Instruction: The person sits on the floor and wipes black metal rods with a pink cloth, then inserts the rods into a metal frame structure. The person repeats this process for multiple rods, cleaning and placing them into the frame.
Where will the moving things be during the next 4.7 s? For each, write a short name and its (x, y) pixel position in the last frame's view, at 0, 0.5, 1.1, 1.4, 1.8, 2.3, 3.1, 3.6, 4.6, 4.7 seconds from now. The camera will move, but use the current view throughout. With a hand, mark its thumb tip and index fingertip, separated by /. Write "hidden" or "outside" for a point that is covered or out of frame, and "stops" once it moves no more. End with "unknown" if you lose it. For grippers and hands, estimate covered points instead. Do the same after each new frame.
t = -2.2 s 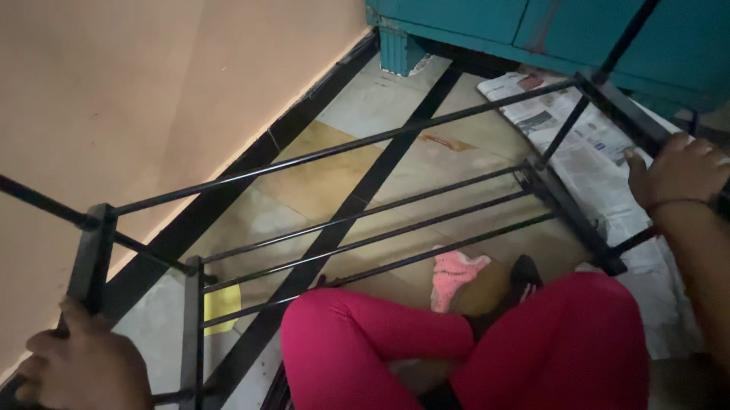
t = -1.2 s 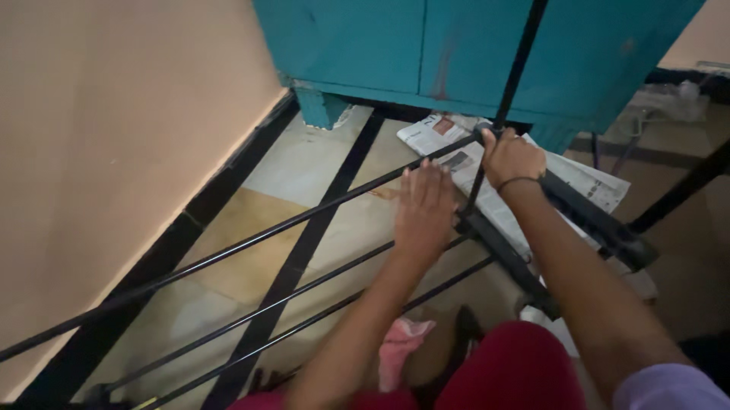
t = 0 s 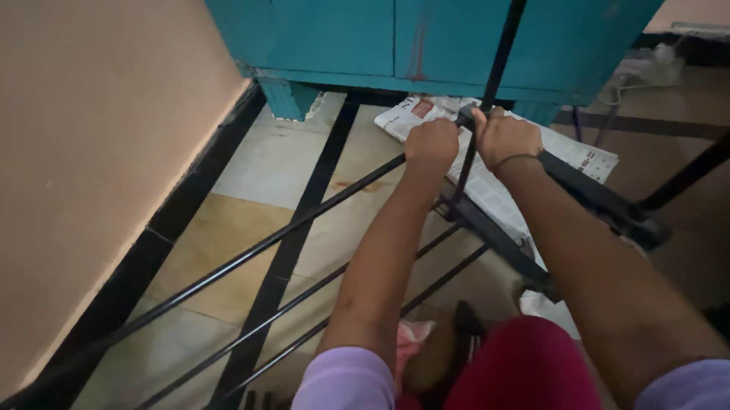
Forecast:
left hand: (458, 130)/(447, 136) (455, 140)/(451, 139) (448, 137)/(441, 112) (446, 127)/(442, 126) (449, 131)/(446, 134) (460, 131)/(450, 143) (444, 129)/(436, 131) (454, 144)/(453, 155) (454, 133)/(428, 147) (451, 135)/(432, 144)

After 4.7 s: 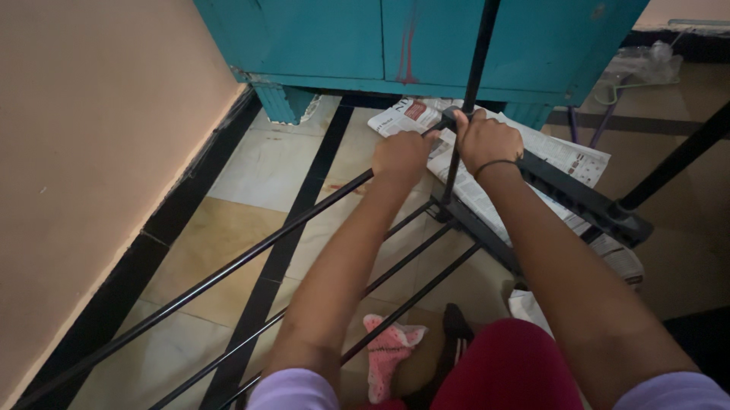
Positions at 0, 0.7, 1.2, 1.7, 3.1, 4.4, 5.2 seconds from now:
left hand: (434, 141)/(416, 150) (409, 154)/(405, 134) (419, 147)/(404, 153) (430, 136)/(408, 158) (410, 141)/(394, 159) (409, 139)/(396, 166) (414, 149)/(392, 167)

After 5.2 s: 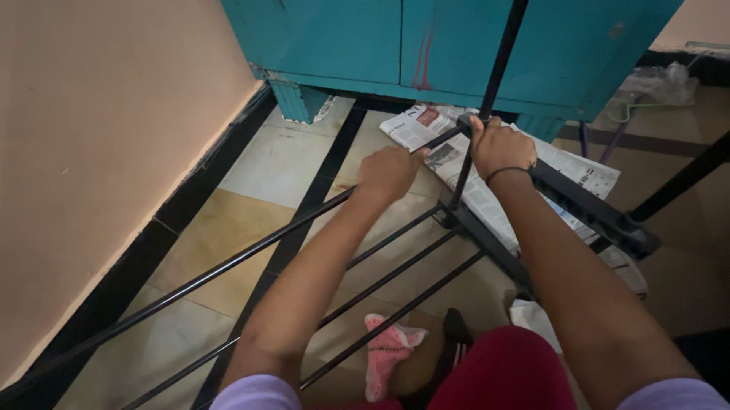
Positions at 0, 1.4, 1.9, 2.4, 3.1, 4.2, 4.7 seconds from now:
black metal rod: (271, 239) (249, 248) stops
left hand: (426, 154)/(403, 170) (278, 314)/(263, 289) outside outside outside (176, 403)/(198, 383) outside

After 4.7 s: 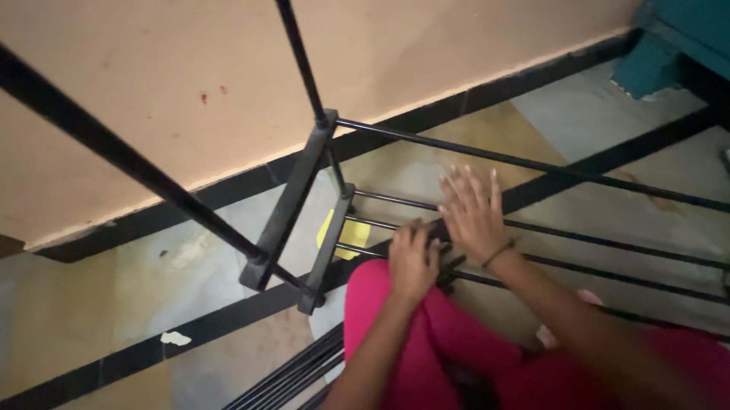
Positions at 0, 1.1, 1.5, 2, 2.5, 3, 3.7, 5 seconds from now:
black metal rod: (530, 164) (515, 161) (515, 171) (519, 178) (538, 159) (571, 218) (581, 293) (513, 251)
left hand: (436, 243)/(430, 226) (434, 245)/(429, 233) (435, 244)/(430, 235) (436, 245)/(430, 238) (438, 237)/(433, 232) (453, 243)/(445, 234) (460, 235)/(476, 246) (488, 254)/(480, 243)
right hand: (443, 210)/(444, 178) (413, 137)/(442, 159) (418, 158)/(432, 155) (429, 151)/(457, 171) (462, 135)/(476, 145) (505, 210)/(497, 189) (545, 285)/(556, 267) (543, 299)/(549, 297)

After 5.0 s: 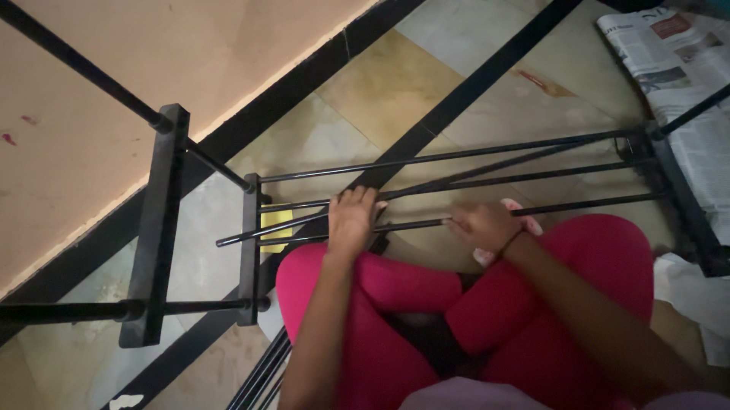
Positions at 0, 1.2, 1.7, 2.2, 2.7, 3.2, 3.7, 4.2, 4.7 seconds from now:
black metal rod: (422, 188) (421, 154) (414, 151) (420, 150) (453, 141) (468, 137) (496, 144) (491, 171) (439, 175)
pink crocheted cloth: (508, 228) (500, 140) (510, 156) (539, 125) (541, 138) (557, 130) (559, 125) (589, 139) (649, 153)
left hand: (385, 204)/(376, 195) (371, 192)/(363, 187) (367, 189)/(359, 185) (369, 187)/(361, 182) (375, 188)/(370, 182) (379, 189)/(373, 182) (395, 199)/(390, 189) (413, 208)/(400, 198) (370, 188)/(357, 178)
right hand: (452, 225)/(457, 221) (558, 145)/(540, 141) (553, 156)/(561, 141) (579, 128)/(574, 110) (601, 141)/(587, 112) (588, 107)/(568, 85) (576, 116)/(558, 97) (639, 120)/(586, 108) (719, 144)/(663, 117)

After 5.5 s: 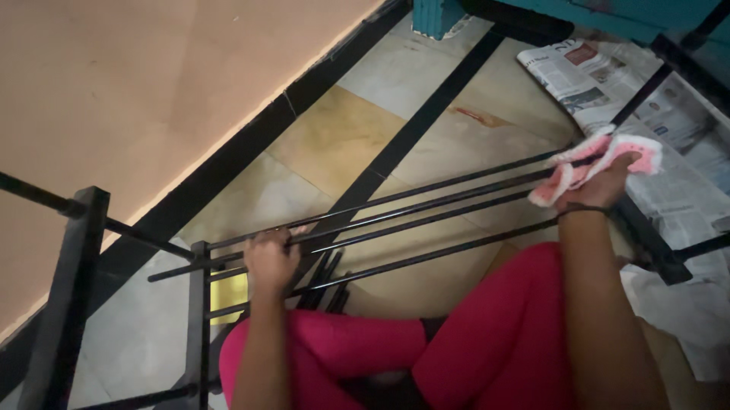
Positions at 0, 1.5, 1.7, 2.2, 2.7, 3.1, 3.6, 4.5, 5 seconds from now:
black metal rod: (382, 218) (357, 139) (367, 131) (340, 105) (383, 171) (408, 178) (430, 187) (437, 210) (454, 216)
pink crocheted cloth: (593, 163) (433, 193) (434, 196) (428, 212) (475, 185) (507, 175) (517, 194) (381, 235) (468, 202)
left hand: (298, 239)/(288, 238) (339, 166)/(335, 160) (366, 145)/(365, 138) (380, 125)/(377, 119) (368, 185)/(355, 173) (227, 221)/(256, 212) (262, 225)/(290, 225) (294, 228)/(317, 243) (285, 230)/(311, 248)
right hand: (638, 156)/(604, 139) (437, 165)/(425, 166) (430, 168)/(424, 168) (439, 162)/(405, 186) (492, 145)/(483, 154) (523, 136)/(515, 139) (589, 147)/(553, 157) (403, 221)/(381, 218) (452, 185)/(437, 182)

